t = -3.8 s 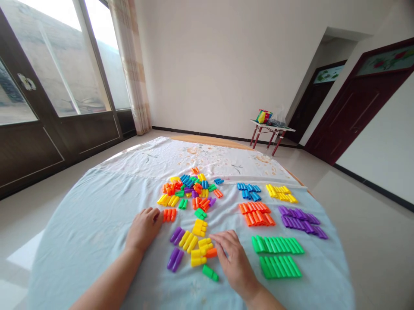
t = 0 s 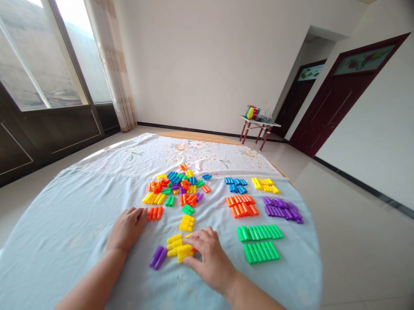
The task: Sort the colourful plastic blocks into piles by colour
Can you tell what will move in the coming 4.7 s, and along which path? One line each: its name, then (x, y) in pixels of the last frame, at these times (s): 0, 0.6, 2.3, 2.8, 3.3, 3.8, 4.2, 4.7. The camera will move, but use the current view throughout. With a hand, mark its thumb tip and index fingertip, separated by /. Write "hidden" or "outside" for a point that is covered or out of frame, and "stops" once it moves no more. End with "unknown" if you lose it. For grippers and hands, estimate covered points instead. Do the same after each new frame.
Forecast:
yellow plastic block: (185, 253) (209, 232) (258, 184) (262, 180) hidden hidden hidden hidden
right hand: (185, 262)/(181, 242) (209, 243)/(200, 227) (259, 188)/(257, 181) (260, 178)/(261, 176) (251, 179)/(247, 175) (201, 253)/(195, 242) (203, 253)/(194, 245) (206, 248)/(196, 242)

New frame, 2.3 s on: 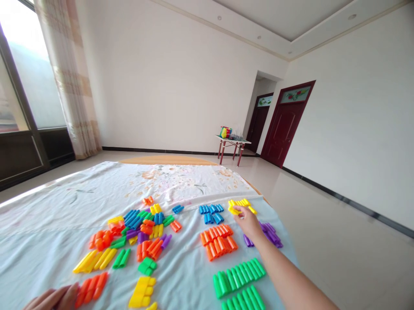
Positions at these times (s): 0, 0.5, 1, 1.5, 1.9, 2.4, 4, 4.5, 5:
yellow plastic block: (235, 210) (240, 203) hidden hidden hidden hidden hidden hidden hidden
orange three-peg block: (91, 289) (91, 289) (91, 289) (91, 289) (91, 289) (98, 284) hidden hidden (163, 287)
heap of mixed-colour blocks: (137, 231) (137, 231) (137, 231) (137, 231) (137, 231) (137, 231) (141, 234) (145, 232) (132, 249)
right hand: (236, 215)/(233, 208) (237, 201)/(239, 199) (225, 207)/(221, 202) outside outside outside unknown

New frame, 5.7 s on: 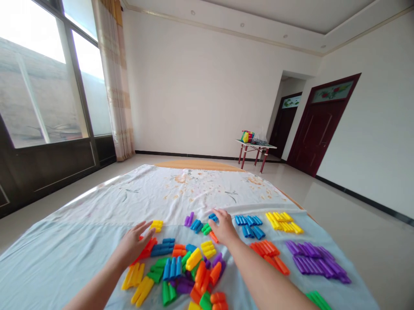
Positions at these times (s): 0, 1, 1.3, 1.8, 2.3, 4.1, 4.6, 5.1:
heap of mixed-colour blocks: (183, 258) (180, 276) (181, 277) (182, 272) (185, 266) stops
yellow plastic block: (193, 259) (193, 259) (193, 259) (192, 297) (230, 309) (287, 220) (287, 219) (291, 217)
left hand: (154, 230)/(153, 222) (166, 256)/(169, 244) (153, 275)/(157, 261) (129, 286)/(132, 275) (134, 290)/(136, 280) unknown
right hand: (212, 221)/(213, 210) (184, 254)/(183, 244) (200, 266)/(197, 250) outside/(190, 289) (244, 309)/(236, 289) (294, 228)/(284, 214) (292, 223)/(280, 210) outside/(248, 298)

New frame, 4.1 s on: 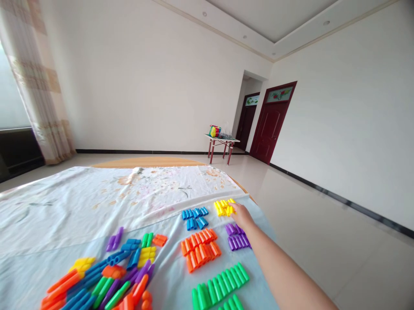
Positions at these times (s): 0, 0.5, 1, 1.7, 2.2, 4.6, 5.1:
orange plastic block: (126, 305) (126, 305) (126, 305) (126, 305) (126, 305) outside (138, 307)
right hand: (235, 214)/(228, 203) (232, 210)/(223, 201) outside/(152, 308) outside outside outside outside

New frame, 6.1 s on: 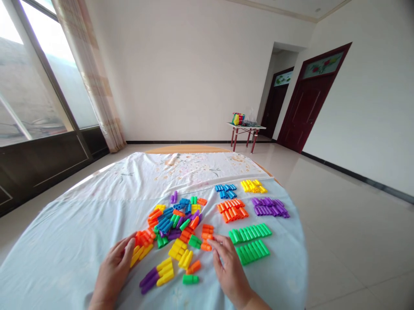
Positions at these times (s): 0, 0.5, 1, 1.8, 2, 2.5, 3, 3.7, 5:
orange plastic block: (206, 246) (207, 252) (215, 253) (211, 258) (210, 262) stops
right hand: (217, 253)/(207, 241) (223, 262)/(208, 242) (216, 262)/(210, 242) (213, 269)/(210, 249) (209, 276)/(209, 256) (210, 274)/(208, 255) (209, 274)/(207, 254) stops

